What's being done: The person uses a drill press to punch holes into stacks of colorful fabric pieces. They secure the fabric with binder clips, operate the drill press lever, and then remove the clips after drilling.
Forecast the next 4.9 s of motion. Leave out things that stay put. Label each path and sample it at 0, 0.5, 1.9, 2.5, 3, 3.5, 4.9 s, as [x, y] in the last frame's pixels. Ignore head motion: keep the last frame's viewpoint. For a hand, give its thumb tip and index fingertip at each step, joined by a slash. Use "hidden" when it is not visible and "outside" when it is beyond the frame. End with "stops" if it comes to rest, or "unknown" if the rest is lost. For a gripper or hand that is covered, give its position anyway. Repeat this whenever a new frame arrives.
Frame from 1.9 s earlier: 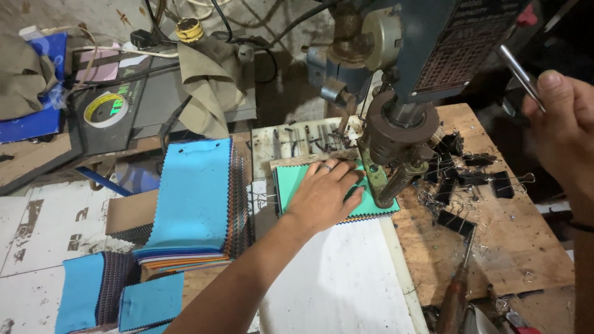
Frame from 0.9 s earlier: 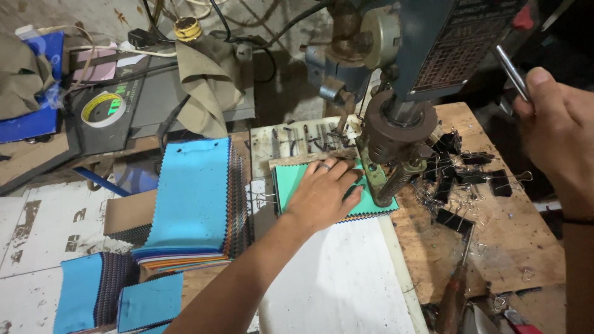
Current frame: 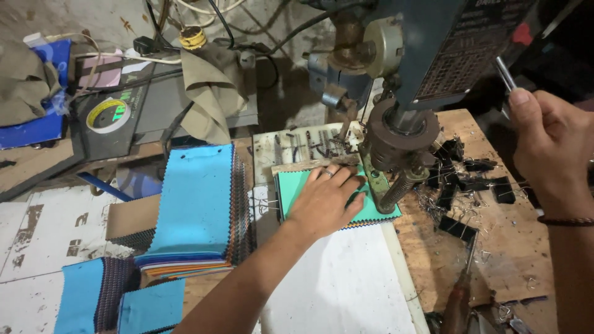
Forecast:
drill press feed lever with red knobs: [511, 88] [509, 88] [509, 90] [509, 95] [505, 95] [502, 95] [498, 92]
right hand: [518, 89]/[523, 134] [515, 90]/[525, 138] [524, 92]/[516, 139] [498, 102]/[529, 136] [498, 102]/[521, 140] [498, 100]/[515, 141] [489, 99]/[509, 140]

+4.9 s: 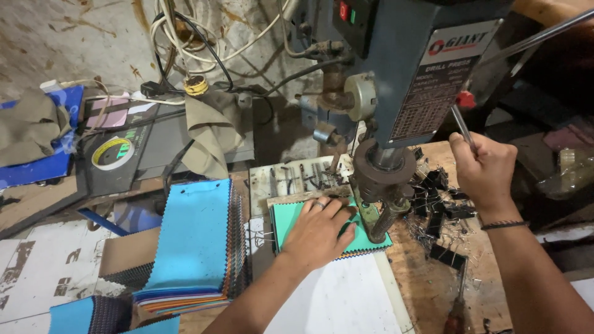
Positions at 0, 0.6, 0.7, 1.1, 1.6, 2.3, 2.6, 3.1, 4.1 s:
right hand: [457, 134]/[477, 170] [454, 134]/[473, 168] [455, 133]/[472, 168] [454, 132]/[469, 167] [454, 131]/[468, 167] [452, 130]/[467, 164] [451, 129]/[464, 163] [451, 132]/[465, 163] [455, 131]/[462, 152]

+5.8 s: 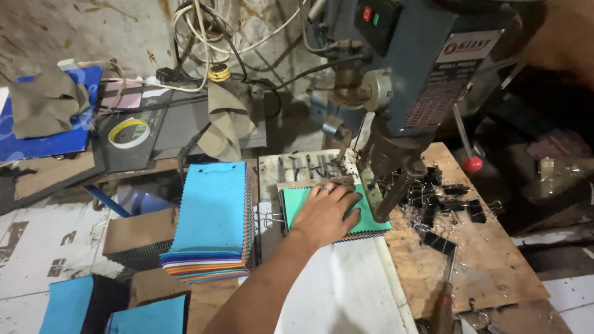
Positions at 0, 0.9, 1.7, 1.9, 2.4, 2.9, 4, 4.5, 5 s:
clipped fabric swatch stack, green on one face and blue on the other: [334, 212] [333, 207] outside outside outside outside outside outside outside
screwdriver with dark reddish-brown handle: [446, 289] [446, 289] [500, 299] [490, 307] [443, 316] [445, 330] outside outside outside
left hand: [360, 212]/[358, 198] [315, 237]/[330, 212] outside/[344, 329] [381, 306]/[344, 300] [383, 314]/[346, 285] [383, 317]/[355, 292] [377, 315]/[366, 294] outside/[370, 294] outside/[306, 330]
right hand: [504, 34]/[525, 39] outside/[418, 324] outside/[519, 296] [537, 332]/[542, 296] [459, 332]/[458, 291] outside/[457, 302] [487, 278]/[480, 286] [372, 314]/[365, 296] [393, 319]/[390, 300]

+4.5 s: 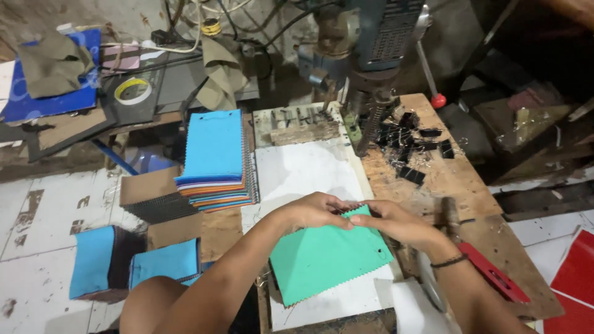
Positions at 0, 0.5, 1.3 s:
clipped fabric swatch stack, green on one face and blue on the other: [329, 254] [336, 260] [317, 229]
left hand: [359, 230]/[350, 210] [319, 267]/[297, 236] [329, 282]/[330, 281]
right hand: [348, 215]/[345, 209] [368, 226]/[367, 217] [356, 202]/[347, 189]

